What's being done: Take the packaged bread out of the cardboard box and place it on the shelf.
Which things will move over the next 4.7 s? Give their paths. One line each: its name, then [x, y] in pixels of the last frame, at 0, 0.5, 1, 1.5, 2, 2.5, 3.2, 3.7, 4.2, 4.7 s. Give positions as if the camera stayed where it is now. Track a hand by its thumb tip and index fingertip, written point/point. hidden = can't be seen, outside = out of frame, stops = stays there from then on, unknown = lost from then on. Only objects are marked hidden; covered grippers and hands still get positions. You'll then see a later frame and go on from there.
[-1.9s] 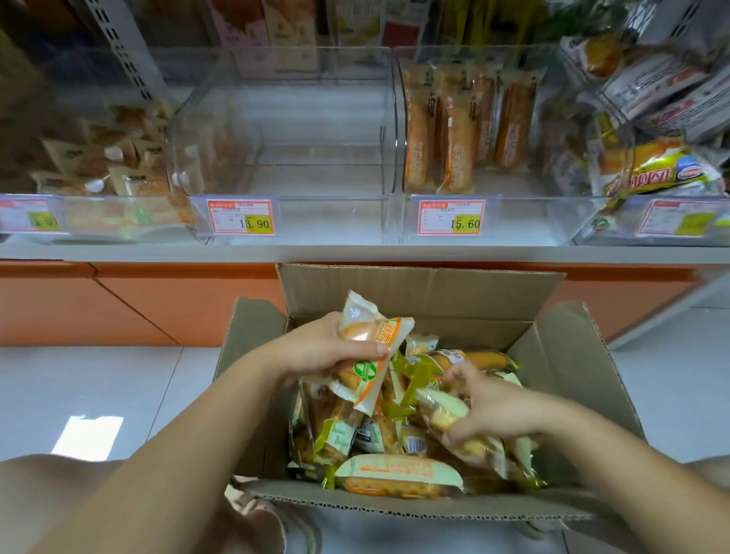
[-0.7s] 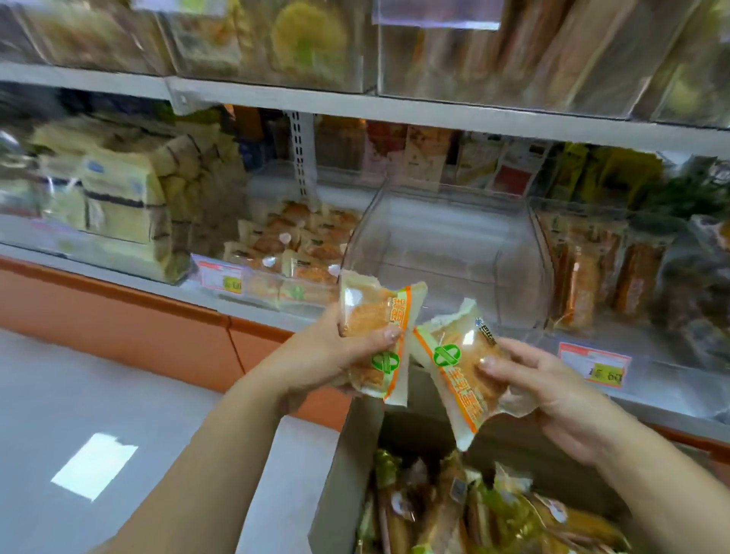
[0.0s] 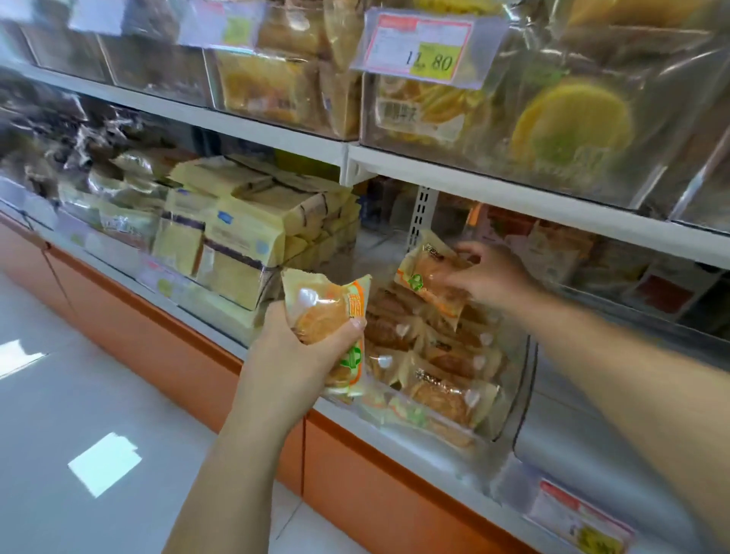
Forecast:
round cake in orange-striped wrapper: [326, 326] [325, 325] [327, 327] [338, 326] [390, 337] [408, 335] [403, 282] [393, 296] [395, 297] [402, 297]
round cake in orange-striped wrapper: [436, 278] [414, 269] [413, 269] [415, 261] stops
left hand: [361, 316]/[316, 307] [352, 309]/[318, 307] [354, 310]/[321, 308] [365, 309]/[331, 306] [394, 299]/[384, 311] [407, 347]/[378, 316] [366, 359]/[296, 291] [368, 358]/[299, 289] [376, 361]/[311, 287] outside
right hand: [426, 275]/[445, 247] [402, 264]/[416, 245] [409, 264]/[418, 243] [405, 258]/[420, 236] [404, 352]/[403, 288] [431, 358]/[440, 288] [400, 282]/[416, 257] [393, 294]/[406, 265] [414, 290]/[431, 257] outside

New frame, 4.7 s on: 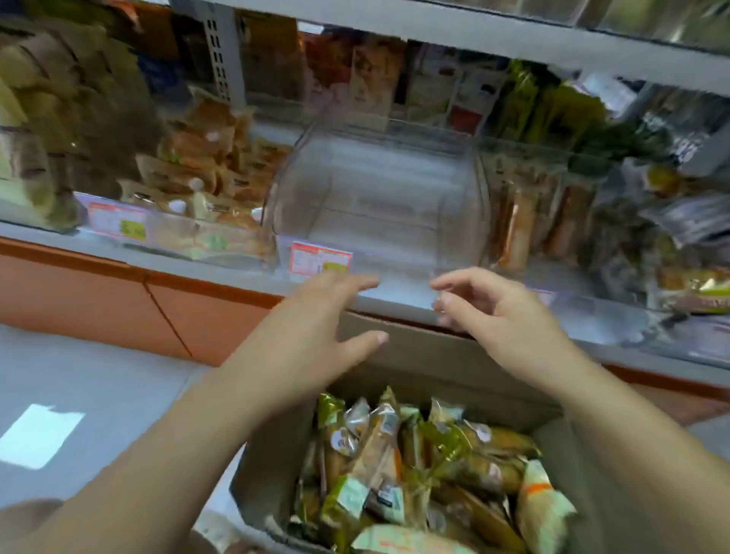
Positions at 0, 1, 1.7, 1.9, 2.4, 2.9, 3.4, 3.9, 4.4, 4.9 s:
long bread roll in green-ended wrapper: [490, 439] [498, 452] [480, 469] [462, 449] [468, 448] [475, 390] [396, 179] [370, 197] [378, 194] [378, 194]
long bread roll in green-ended wrapper: [479, 469] [479, 469] [430, 459] [422, 456] [421, 450] [428, 390] [314, 249] [298, 220] [309, 218] [387, 155]
left hand: [393, 342]/[387, 280] [431, 468]/[431, 435] [420, 417]/[413, 409] [408, 406]/[404, 408] [411, 390]/[410, 402] [443, 342]/[432, 333] [318, 167]/[270, 162] [304, 158]/[251, 135] [293, 134]/[247, 134] [281, 158]/[233, 113]
right hand: [439, 317]/[429, 306] [480, 502]/[466, 421] [448, 458]/[437, 409] [452, 457]/[442, 411] [456, 454]/[445, 408] [460, 399]/[464, 344] [367, 165]/[379, 156] [381, 197]/[380, 185] [331, 156]/[331, 167] [373, 174]/[373, 131]

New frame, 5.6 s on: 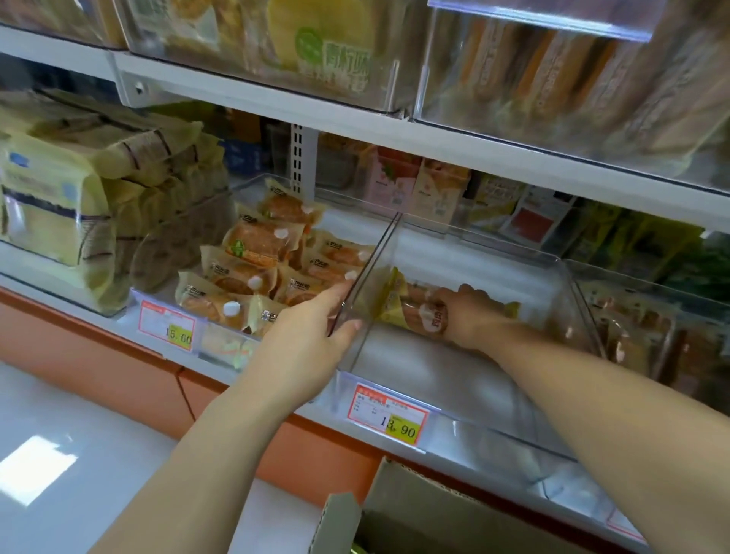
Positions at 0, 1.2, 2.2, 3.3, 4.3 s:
long bread roll in green-ended wrapper: hidden outside outside outside [436, 334]
long bread roll in green-ended wrapper: hidden outside outside outside [325, 331]
left hand: [357, 314]/[353, 270] outside outside outside/[495, 541] [372, 296]/[341, 262]
right hand: [436, 326]/[430, 292] outside outside outside [429, 341]/[435, 319]

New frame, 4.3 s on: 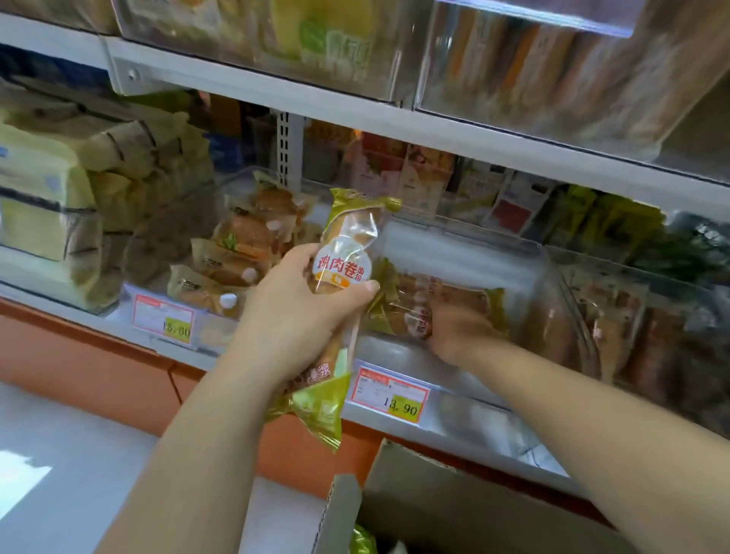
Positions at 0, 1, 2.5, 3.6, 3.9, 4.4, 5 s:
long bread roll in green-ended wrapper: [333, 314] [455, 303] [417, 335] stops
left hand: [376, 280]/[342, 249] [358, 287]/[336, 233] outside/[498, 549] outside outside outside outside
right hand: [421, 327]/[426, 306] [435, 273]/[438, 266] outside outside outside outside outside

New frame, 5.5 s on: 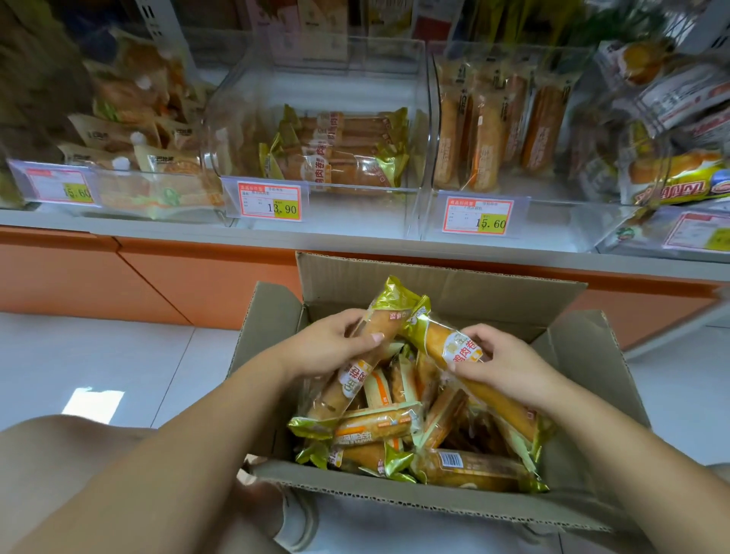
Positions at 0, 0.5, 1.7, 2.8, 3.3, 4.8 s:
long bread roll in green-ended wrapper: [477, 371] [472, 191] [333, 175] [332, 190] stops
long bread roll in green-ended wrapper: [357, 366] [256, 279] [187, 246] [316, 174] [334, 204] [340, 212]
long bread roll in green-ended wrapper: [473, 469] hidden hidden hidden hidden [480, 406]
long bread in pale wrapper with orange print: [374, 425] [374, 425] hidden hidden hidden [385, 379]
left hand: [380, 330]/[382, 314] [333, 250]/[326, 221] [244, 253]/[256, 216] [237, 176]/[188, 93] [239, 178]/[193, 99] [390, 388]/[379, 347]
right hand: [449, 367]/[452, 341] [422, 205]/[423, 152] [310, 177]/[306, 148] [345, 188]/[337, 160] [332, 200]/[327, 181] [460, 399]/[453, 396]

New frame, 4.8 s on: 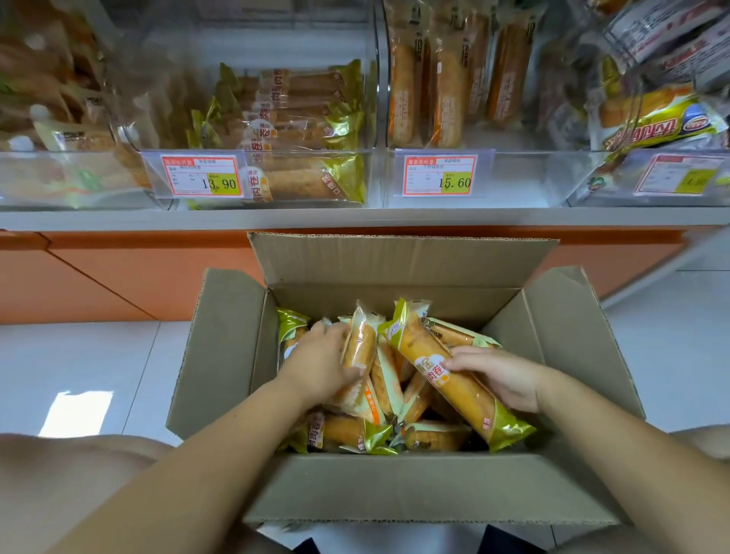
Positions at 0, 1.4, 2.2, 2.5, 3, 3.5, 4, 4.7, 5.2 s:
long bread roll in green-ended wrapper: [454, 379] [198, 357] [248, 353] [251, 284] [42, 131] [52, 104] [67, 75] [222, 3] [275, 65]
long bread roll in green-ended wrapper: [292, 337] [292, 337] [390, 335] [419, 277] [246, 4] [237, 27] outside stops
long bread in pale wrapper with orange print: [356, 360] [314, 349] [291, 374] [291, 374] hidden hidden hidden hidden hidden
left hand: [366, 367]/[351, 325] [232, 298]/[223, 332] [299, 309]/[281, 322] [308, 268]/[285, 244] [90, 61]/[75, 83] [65, 23]/[79, 61] outside/[72, 26] outside [138, 97]/[111, 56]
right hand: [436, 371]/[429, 368] [300, 367]/[306, 358] [385, 359]/[394, 307] [412, 326]/[423, 261] [275, 53]/[290, 11] [284, 63]/[284, 24] [220, 18]/outside outside [272, 60]/[252, 34]

